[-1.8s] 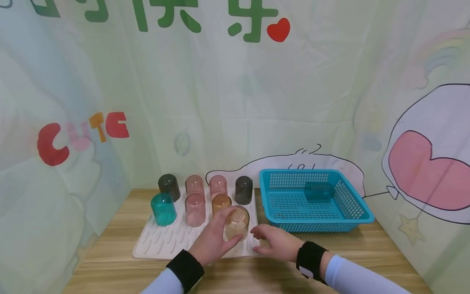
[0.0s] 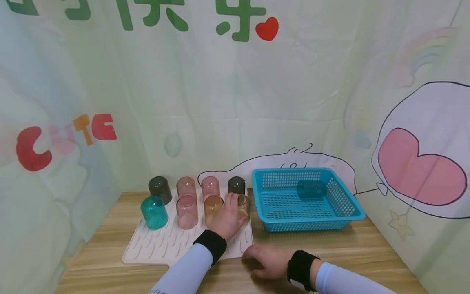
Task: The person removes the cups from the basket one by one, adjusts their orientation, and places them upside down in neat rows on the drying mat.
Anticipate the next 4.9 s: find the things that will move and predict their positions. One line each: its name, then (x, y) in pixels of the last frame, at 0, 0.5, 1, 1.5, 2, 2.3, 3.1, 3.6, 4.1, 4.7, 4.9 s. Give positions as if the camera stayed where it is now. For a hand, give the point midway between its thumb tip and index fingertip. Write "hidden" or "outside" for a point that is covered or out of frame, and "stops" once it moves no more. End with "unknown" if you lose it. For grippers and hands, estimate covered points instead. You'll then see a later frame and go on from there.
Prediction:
left hand: (234, 204) (234, 205) (235, 203) (236, 200) (223, 214) (212, 234) (212, 257) stops
right hand: (239, 263) (239, 264) (239, 264) (238, 264) (238, 263) (237, 263) (240, 257) (245, 233) (271, 195) (297, 183) (301, 184)

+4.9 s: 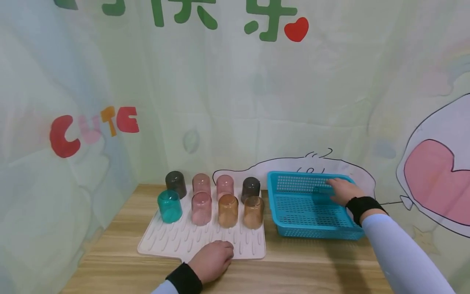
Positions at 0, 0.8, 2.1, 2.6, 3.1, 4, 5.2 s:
translucent teal cup: (326, 195) (326, 195) (327, 201) (327, 200) (328, 200) (319, 199) (292, 212)
right hand: (317, 189) (321, 193) (322, 198) unknown

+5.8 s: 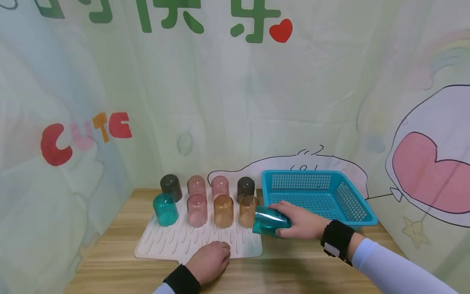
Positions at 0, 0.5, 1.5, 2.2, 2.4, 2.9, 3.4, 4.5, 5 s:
translucent teal cup: (272, 222) (266, 227) (264, 234) (257, 232) (253, 233) (251, 233) (251, 234) (235, 230) (221, 224)
left hand: (221, 258) (223, 238) (252, 237) (243, 234) (240, 234) (240, 233) (247, 236) (230, 229) (214, 223)
right hand: (262, 218) (256, 223) (253, 230) (252, 225) (252, 225) (247, 228) (244, 229) (244, 232) (247, 256)

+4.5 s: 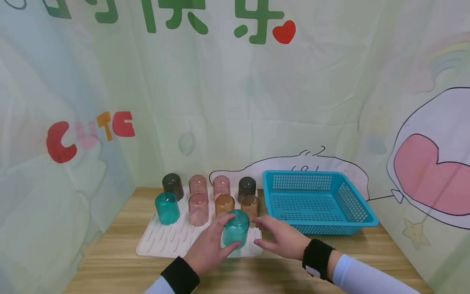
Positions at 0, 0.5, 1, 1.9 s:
translucent teal cup: (236, 229) (222, 223) (186, 214) (169, 227)
left hand: (230, 228) (214, 221) (176, 212) (160, 221)
right hand: (244, 231) (247, 256) stops

